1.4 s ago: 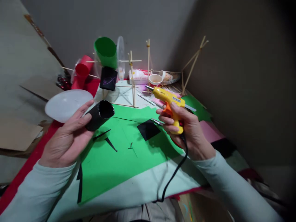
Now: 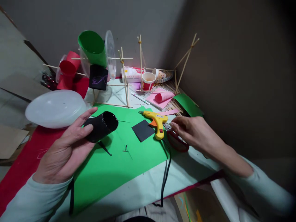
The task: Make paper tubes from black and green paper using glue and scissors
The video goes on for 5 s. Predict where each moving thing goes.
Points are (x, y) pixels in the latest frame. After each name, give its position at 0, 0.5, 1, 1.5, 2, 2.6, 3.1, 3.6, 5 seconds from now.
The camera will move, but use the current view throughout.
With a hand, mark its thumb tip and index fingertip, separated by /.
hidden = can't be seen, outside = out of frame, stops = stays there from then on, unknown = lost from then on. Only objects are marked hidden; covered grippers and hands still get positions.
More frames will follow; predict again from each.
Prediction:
black paper tube: (101, 126) (101, 128) (106, 130) (106, 127) (108, 129) (106, 129) (107, 129) (105, 130) (116, 133)
black paper square: (143, 131) (142, 133) (132, 112) (128, 111) (120, 114) (118, 117) (117, 118) (116, 120) (127, 120)
left hand: (97, 121)/(97, 107) (95, 124)/(96, 107) (101, 126)/(101, 110) (107, 133)/(99, 108) (109, 131)/(101, 109) (110, 131)/(99, 109) (107, 129)/(99, 109) (107, 129)/(99, 109) (108, 126)/(108, 115)
right hand: (167, 126)/(171, 130) (143, 131)/(140, 127) (137, 114)/(139, 115) (142, 119)/(129, 109) (139, 126)/(126, 113) (132, 133)/(123, 121) (134, 134)/(123, 124) (129, 138)/(119, 125) (125, 127)/(120, 112)

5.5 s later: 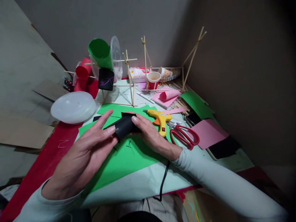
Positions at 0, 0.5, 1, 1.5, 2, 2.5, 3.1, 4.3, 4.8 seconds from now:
black paper tube: (124, 127) (121, 119) (119, 126) (114, 124) (125, 128) hidden hidden (126, 122) (112, 116)
black paper square: (130, 118) (128, 132) (129, 139) (124, 140) (134, 132) hidden hidden (125, 136) (117, 126)
left hand: (118, 124)/(113, 111) (96, 126)/(98, 113) (126, 146)/(128, 123) (120, 141)/(126, 121) (132, 140)/(128, 118) (129, 138)/(135, 126) (111, 122)/(107, 106) (117, 125)/(114, 131) (106, 120)/(107, 121)
right hand: (130, 117)/(124, 116) (131, 120)/(129, 123) (126, 125)/(124, 129) (132, 119)/(128, 119) (123, 135)/(120, 114) (120, 138)/(113, 130) (123, 136)/(116, 128) (137, 106)/(133, 99) (162, 101)/(167, 101)

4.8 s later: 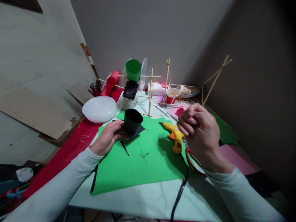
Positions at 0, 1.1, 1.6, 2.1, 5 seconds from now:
black paper tube: (132, 121) (146, 149) (139, 133) (128, 120) (99, 110)
black paper square: (135, 132) (144, 163) (139, 149) (135, 132) (117, 106)
left hand: (127, 124)/(126, 125) (141, 143)/(138, 146) (132, 134)/(134, 132) (124, 125)/(128, 120) (99, 104)/(104, 100)
right hand: (185, 115)/(192, 117) (155, 132)/(152, 136) (184, 104)/(189, 118) (228, 97)/(237, 95) outside/(280, 41)

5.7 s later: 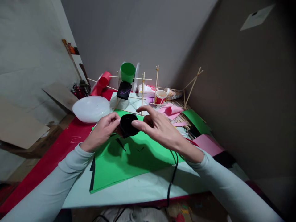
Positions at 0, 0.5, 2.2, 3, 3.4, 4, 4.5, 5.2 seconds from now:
black paper tube: (129, 125) (137, 119) (128, 117) (134, 123) (118, 110) (125, 109) (135, 116) (137, 116)
black paper square: (125, 134) (130, 125) (133, 126) (138, 134) (125, 119) (135, 121) (142, 128) (145, 124)
left hand: (126, 119)/(120, 124) (133, 132)/(132, 110) (133, 128)/(126, 118) (138, 133)/(134, 125) (125, 121)/(123, 116) (128, 121)/(129, 114) (136, 128)/(134, 124) (130, 122)/(131, 118)
right hand: (134, 118)/(136, 114) (142, 117)/(142, 122) unknown

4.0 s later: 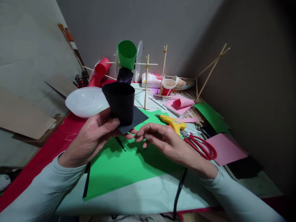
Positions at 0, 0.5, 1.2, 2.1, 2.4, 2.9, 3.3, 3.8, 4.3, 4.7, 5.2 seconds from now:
black paper tube: (121, 103) (134, 112) (137, 111) (129, 140) (126, 129) (127, 137) (127, 144) (125, 145) (127, 141) (135, 124) (131, 122)
black paper square: (134, 119) (144, 127) (148, 122) (147, 139) (141, 127) (142, 128) (141, 135) (136, 131) (139, 132) (147, 126) (142, 130)
left hand: (125, 118)/(126, 110) (136, 128)/(133, 122) (128, 120)/(130, 114) (130, 129)/(138, 123) (128, 125)/(134, 116) (127, 131)/(132, 115) (128, 133)/(137, 131) (126, 135)/(131, 131) (126, 136)/(134, 124) (131, 136)/(135, 131) (135, 133)/(136, 136)
right hand: (141, 135)/(137, 138) (138, 132)/(146, 139) (148, 127)/(153, 137) (152, 129)/(162, 141) (145, 130)/(148, 135) (147, 130)/(145, 134) (145, 131)/(137, 130) (143, 136)/(133, 127) (146, 135)/(136, 125) (152, 122)/(145, 115) (147, 128)/(144, 113)

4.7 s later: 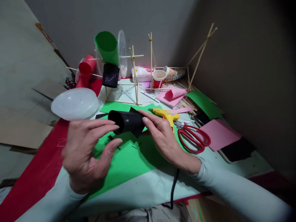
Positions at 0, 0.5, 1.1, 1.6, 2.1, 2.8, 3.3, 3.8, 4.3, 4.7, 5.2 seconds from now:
black paper tube: (124, 122) (118, 120) (129, 127) (141, 118) (139, 117) (139, 118) (136, 112) (112, 128) (106, 126) (100, 124) (107, 130)
black paper square: (137, 122) (130, 128) (129, 143) (138, 129) (134, 128) (134, 127) (122, 116) (126, 122) (123, 120) (120, 118) (120, 120)
left hand: (118, 135)/(120, 130) (123, 131)/(124, 134) (129, 136)/(133, 135) (108, 118)/(111, 115) (123, 133)/(130, 131) (124, 137)/(135, 134) (115, 117)/(113, 115) (119, 124)/(117, 122) unknown
right hand: (142, 118)/(135, 111) (136, 124)/(132, 109) (137, 134)/(134, 137) (148, 122)/(146, 124) (152, 121)/(141, 107) (145, 127)/(144, 127) (141, 125)/(138, 124) (186, 89)/(183, 91) (194, 84)/(198, 94) (196, 125)/(192, 126) (191, 138)/(193, 137)

